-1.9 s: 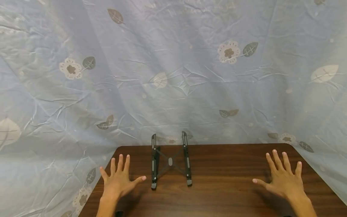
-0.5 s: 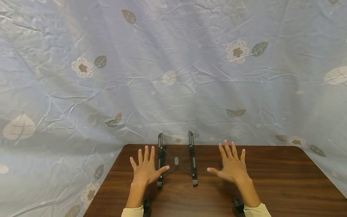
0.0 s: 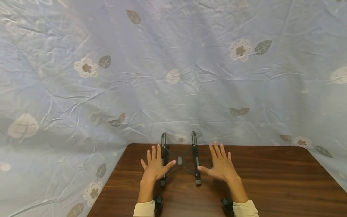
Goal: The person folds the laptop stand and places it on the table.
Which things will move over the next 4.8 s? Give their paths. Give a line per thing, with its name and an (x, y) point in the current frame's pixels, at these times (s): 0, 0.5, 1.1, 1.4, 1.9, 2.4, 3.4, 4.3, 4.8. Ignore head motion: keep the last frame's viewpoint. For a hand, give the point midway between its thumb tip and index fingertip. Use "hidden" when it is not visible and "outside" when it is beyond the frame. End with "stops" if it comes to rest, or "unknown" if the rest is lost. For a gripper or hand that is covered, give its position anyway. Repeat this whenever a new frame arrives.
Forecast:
left hand: (161, 151) (159, 149) (158, 151) (158, 151) (158, 151) (157, 153) (158, 157) stops
right hand: (198, 153) (193, 149) (191, 152) (191, 152) (191, 153) (190, 154) stops

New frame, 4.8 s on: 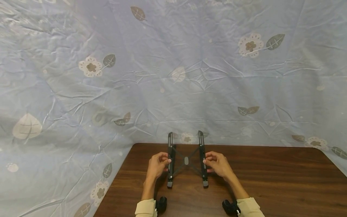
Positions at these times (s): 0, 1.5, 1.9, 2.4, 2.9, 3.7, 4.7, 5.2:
black folding laptop stand: (187, 160) (187, 160) (188, 160) (188, 159) (188, 159) (189, 157) (191, 156) (192, 156)
left hand: (165, 156) (166, 156) (167, 156) (168, 155) (168, 156) (171, 156) (176, 156) (178, 155)

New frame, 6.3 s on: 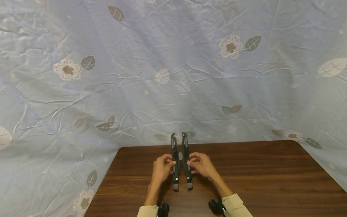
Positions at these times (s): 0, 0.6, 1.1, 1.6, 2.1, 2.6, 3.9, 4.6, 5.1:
left hand: (169, 158) (173, 159) (174, 160) (174, 160) (175, 161) (175, 162) (171, 154) (171, 141) (175, 135)
right hand: (182, 158) (179, 160) (179, 160) (179, 160) (179, 161) (180, 162) (182, 168) (183, 176) (185, 178)

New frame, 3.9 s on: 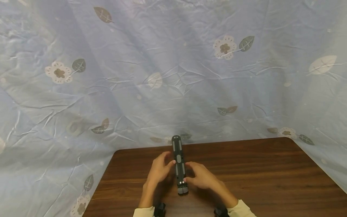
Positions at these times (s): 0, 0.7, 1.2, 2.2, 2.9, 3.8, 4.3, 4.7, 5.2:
left hand: (167, 154) (168, 142) (171, 136) (174, 136) (171, 137) (170, 138) (165, 139) stops
right hand: (179, 169) (180, 176) (182, 178) (179, 182) stops

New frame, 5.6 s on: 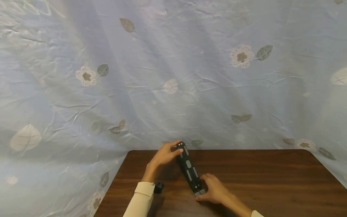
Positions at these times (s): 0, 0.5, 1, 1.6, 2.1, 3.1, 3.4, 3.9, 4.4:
left hand: (177, 143) (176, 144) (175, 145) (175, 147) (174, 148) (172, 154) (171, 155) (166, 154) (164, 159)
right hand: (191, 186) (194, 186) (198, 185) (202, 183) (203, 183) (209, 180) stops

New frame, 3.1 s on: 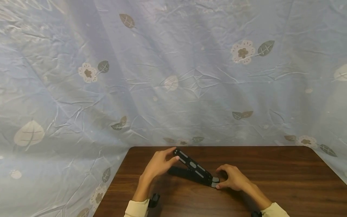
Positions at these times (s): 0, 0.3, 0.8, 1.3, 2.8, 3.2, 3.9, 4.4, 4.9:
left hand: (173, 150) (172, 152) (167, 150) (165, 155) (168, 161) (169, 163) (170, 170) (171, 174) (172, 176)

